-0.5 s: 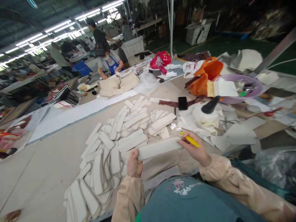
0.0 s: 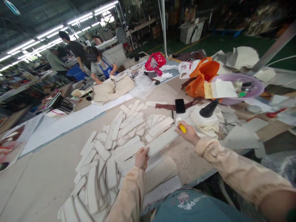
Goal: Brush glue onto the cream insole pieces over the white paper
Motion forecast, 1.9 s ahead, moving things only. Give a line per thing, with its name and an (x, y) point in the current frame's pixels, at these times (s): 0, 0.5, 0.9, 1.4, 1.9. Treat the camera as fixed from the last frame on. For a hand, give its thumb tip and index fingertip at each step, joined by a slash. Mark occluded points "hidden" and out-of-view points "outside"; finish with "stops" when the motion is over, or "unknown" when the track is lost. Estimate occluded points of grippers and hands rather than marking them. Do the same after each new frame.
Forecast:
yellow-handled glue brush: (182, 128) (194, 146) (233, 159) (228, 131) (225, 132)
long cream insole piece: (162, 141) (158, 171) (158, 173) (157, 175) (156, 177)
left hand: (149, 147)/(148, 150) (163, 174)/(154, 155) (164, 179)/(159, 163) (154, 189)/(146, 170) (144, 196)/(136, 180)
right hand: (175, 129)/(178, 127) (188, 144)/(188, 141) (221, 155)/(219, 152) (218, 130)/(217, 132) (217, 133)/(214, 133)

